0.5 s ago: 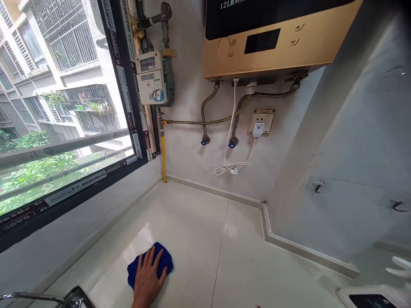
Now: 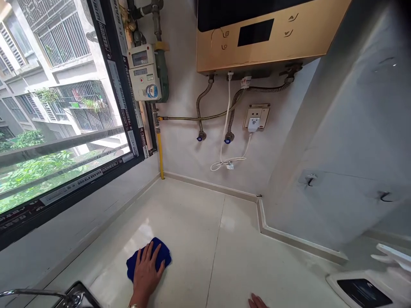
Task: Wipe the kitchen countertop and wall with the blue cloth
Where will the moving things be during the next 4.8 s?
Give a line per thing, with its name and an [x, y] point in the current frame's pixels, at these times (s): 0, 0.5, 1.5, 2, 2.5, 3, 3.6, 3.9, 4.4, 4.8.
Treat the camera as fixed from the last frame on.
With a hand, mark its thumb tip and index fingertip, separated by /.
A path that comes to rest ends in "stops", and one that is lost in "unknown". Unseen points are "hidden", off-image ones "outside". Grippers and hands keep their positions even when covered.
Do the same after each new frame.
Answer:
blue cloth: [149, 260] [149, 259] [163, 268] [230, 301] [177, 301] [127, 261] [167, 234] [203, 254] outside outside
left hand: [161, 260]/[160, 245] [162, 259]/[160, 244] [177, 271]/[174, 251] outside/[247, 290] outside/[191, 285] [143, 253]/[136, 242] [179, 234]/[173, 222] [218, 263]/[211, 241] outside outside/[161, 291]

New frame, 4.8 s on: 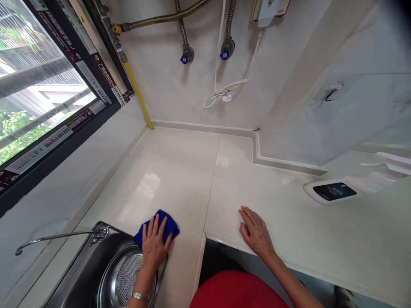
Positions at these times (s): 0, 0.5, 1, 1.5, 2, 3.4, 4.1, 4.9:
blue cloth: [157, 231] [124, 216] [107, 209] [125, 209] [200, 214] [209, 209] [220, 216] [268, 240]
left hand: [168, 233]/[166, 217] [137, 211]/[129, 202] [119, 199]/[109, 195] [138, 202]/[129, 195] [215, 220]/[209, 202] [224, 221]/[219, 200] [178, 203]/[171, 193] [179, 203]/[172, 193]
right hand: [242, 224]/[240, 210] [243, 226]/[240, 212] [243, 226]/[239, 212] [244, 225]/[239, 211] [243, 224]/[239, 210] [243, 223]/[239, 209] [213, 215]/[209, 201] [255, 236]/[255, 219]

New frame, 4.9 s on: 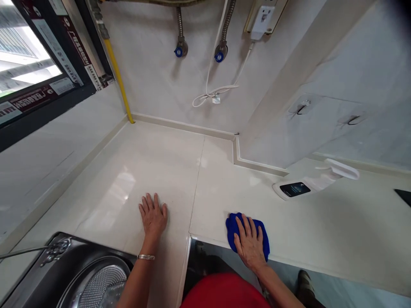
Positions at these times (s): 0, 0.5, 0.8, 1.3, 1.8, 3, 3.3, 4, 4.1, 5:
blue cloth: [247, 236] [223, 196] [245, 212] [253, 213] [274, 206] [258, 228] [271, 217] [253, 208] [254, 210] [254, 225]
left hand: [163, 205]/[155, 195] [162, 203]/[153, 193] [164, 201]/[153, 192] [166, 199]/[155, 190] [173, 197]/[165, 190] [257, 226]/[267, 224] [258, 225]/[269, 210] [183, 200]/[179, 190] [174, 196]/[169, 187] [143, 204]/[134, 197]
right hand: [237, 234]/[237, 217] [213, 197]/[213, 184] [235, 212]/[235, 198] [245, 216]/[249, 203] [287, 206]/[266, 198] [257, 215]/[247, 215] [284, 211]/[268, 206] [262, 210]/[261, 201] [254, 205]/[257, 196] [243, 225]/[245, 209]

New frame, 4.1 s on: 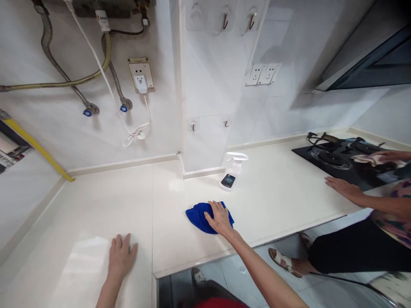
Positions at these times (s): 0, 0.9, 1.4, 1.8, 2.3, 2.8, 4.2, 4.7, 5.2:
blue cloth: [209, 217] [211, 232] [171, 226] [164, 182] [170, 173] [173, 198] [132, 198] [149, 244] [177, 207]
left hand: [133, 244]/[127, 235] [94, 275]/[82, 272] [94, 276]/[82, 272] [93, 278]/[81, 274] [93, 277]/[80, 273] [91, 275]/[79, 272] [93, 279]/[81, 275] stops
right hand: [206, 213]/[208, 203] [204, 237]/[201, 221] [171, 239]/[159, 224] [161, 189]/[157, 181] [164, 173]/[167, 167] [169, 201]/[169, 190] [124, 204]/[127, 193] [148, 256]/[137, 241] [173, 212]/[170, 201]

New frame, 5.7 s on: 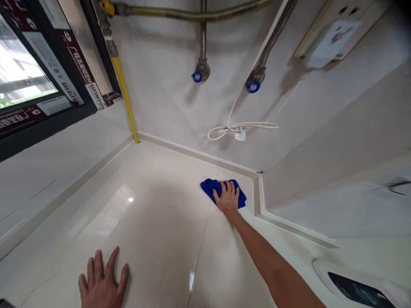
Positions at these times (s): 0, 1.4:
blue cloth: [223, 193] outside
left hand: [123, 266]/[115, 250] outside
right hand: [216, 190]/[221, 182] outside/[172, 290]

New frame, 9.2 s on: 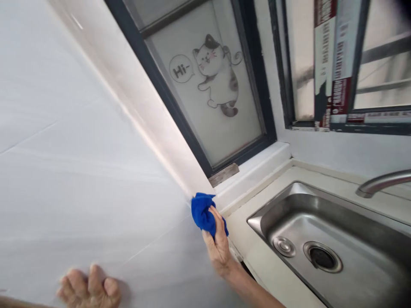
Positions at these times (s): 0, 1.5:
blue cloth: [207, 215] outside
left hand: [110, 274]/[91, 269] [115, 284]/[95, 280]
right hand: [205, 232]/[209, 210] outside

